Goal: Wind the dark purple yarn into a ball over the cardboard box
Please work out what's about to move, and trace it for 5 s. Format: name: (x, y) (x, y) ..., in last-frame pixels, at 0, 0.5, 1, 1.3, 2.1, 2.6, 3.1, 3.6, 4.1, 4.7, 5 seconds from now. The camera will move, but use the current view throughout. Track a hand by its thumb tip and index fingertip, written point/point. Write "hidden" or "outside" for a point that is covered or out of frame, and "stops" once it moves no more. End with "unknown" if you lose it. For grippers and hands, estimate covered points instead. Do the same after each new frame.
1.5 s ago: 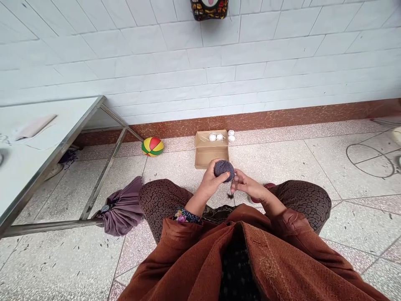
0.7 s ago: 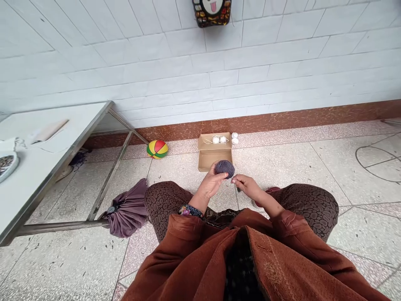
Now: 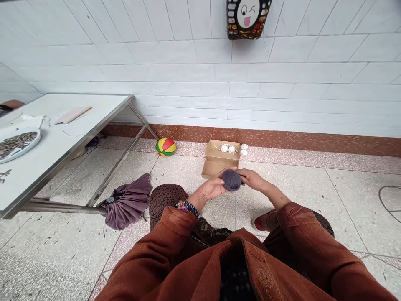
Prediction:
dark purple yarn ball: (231, 180) (199, 150) (210, 152) (208, 148) (230, 152) (232, 161) (226, 151) (231, 158) (221, 144) (225, 147) (222, 144)
left hand: (226, 183)/(236, 169) (196, 154)/(200, 147) (204, 153)/(214, 145) (202, 148)/(211, 142) (226, 151)/(231, 150) (232, 164)/(235, 154) (230, 155)/(226, 147) (229, 159)/(236, 149) (217, 145)/(226, 141) (220, 147)/(230, 144) (218, 144)/(227, 140)
right hand: (236, 178)/(233, 178) (232, 178)/(229, 170) (221, 177)/(224, 157) (225, 173)/(224, 173) (229, 161)/(230, 152) (236, 150)/(235, 155) (231, 159)/(231, 162) (237, 147)/(237, 152) (232, 158)/(232, 159) (229, 160)/(231, 149) (231, 162)/(230, 160)

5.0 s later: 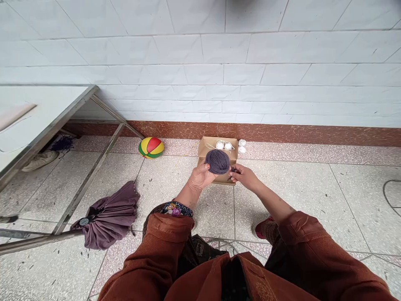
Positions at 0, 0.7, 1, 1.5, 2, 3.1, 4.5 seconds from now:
dark purple yarn ball: (217, 161) (174, 142) (169, 141) (229, 168) (228, 172) (226, 172) (225, 163)
left hand: (211, 165)/(223, 152) (167, 144)/(177, 137) (163, 142)/(173, 135) (226, 169)/(233, 162) (231, 180)/(230, 164) (219, 168)/(230, 160) (226, 165)/(224, 157)
right hand: (229, 174)/(228, 172) (246, 178)/(245, 178) (258, 176)/(258, 173) (230, 166)/(226, 157) (239, 161)/(237, 167) (238, 160)/(237, 165) (230, 173)/(228, 175)

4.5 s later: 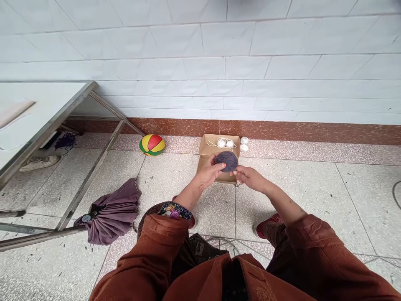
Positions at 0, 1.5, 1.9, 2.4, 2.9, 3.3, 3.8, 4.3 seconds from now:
dark purple yarn ball: (227, 161) outside outside outside outside outside outside hidden
left hand: (227, 165)/(225, 157) (214, 166)/(213, 165) (218, 173)/(218, 174) (237, 192)/(238, 191) (259, 192)/(258, 190) (256, 176)/(255, 181) (263, 185)/(262, 191) (267, 188)/(265, 193)
right hand: (231, 174)/(229, 175) (215, 186)/(218, 189) (268, 174)/(269, 172) (253, 182)/(252, 175) (260, 191)/(258, 190) (267, 193)/(262, 191) (270, 196)/(265, 196) (259, 194)/(254, 183)

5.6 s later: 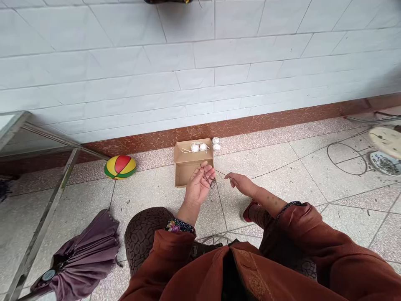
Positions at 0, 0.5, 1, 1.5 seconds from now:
left hand: (204, 168)/(205, 164) (210, 171)/(211, 166) (223, 176)/(227, 176) (223, 177)/(225, 176)
right hand: (232, 180)/(225, 180) (229, 182)/(225, 179) (226, 173)/(221, 174) (225, 180)/(222, 182)

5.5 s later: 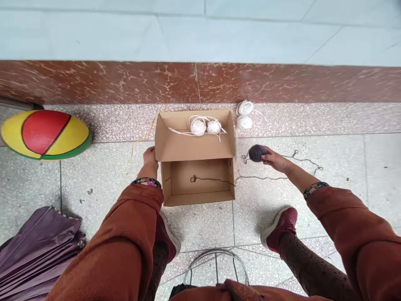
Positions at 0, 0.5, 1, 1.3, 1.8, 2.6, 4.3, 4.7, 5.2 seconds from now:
dark purple yarn ball: (258, 153) (255, 198) hidden hidden hidden hidden (197, 213) (214, 210) (229, 207)
right hand: (260, 157)/(254, 149) (283, 269)/(265, 199) unknown

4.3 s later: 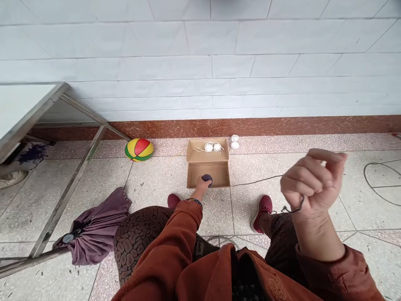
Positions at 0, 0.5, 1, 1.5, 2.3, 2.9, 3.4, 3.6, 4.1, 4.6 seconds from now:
dark purple yarn ball: (207, 180) (216, 182) (225, 184) (225, 184) (225, 184) hidden hidden hidden hidden hidden
left hand: (215, 181)/(210, 176) (224, 169)/(223, 170) (217, 189)/(222, 193) (205, 203)/(209, 205) (198, 225)/(200, 225) (217, 250)/(228, 237) (205, 241)/(215, 240) (199, 229)/(209, 224) (223, 242)/(233, 229) (194, 201)/(203, 192)
right hand: (341, 155)/(339, 164) (275, 145)/(260, 149) (283, 138)/(271, 144) (220, 202)/(221, 203) (242, 188)/(240, 187) (223, 214)/(227, 212) (226, 201)/(227, 202) (215, 217)/(215, 218) (220, 206)/(221, 206) (213, 226)/(213, 225)

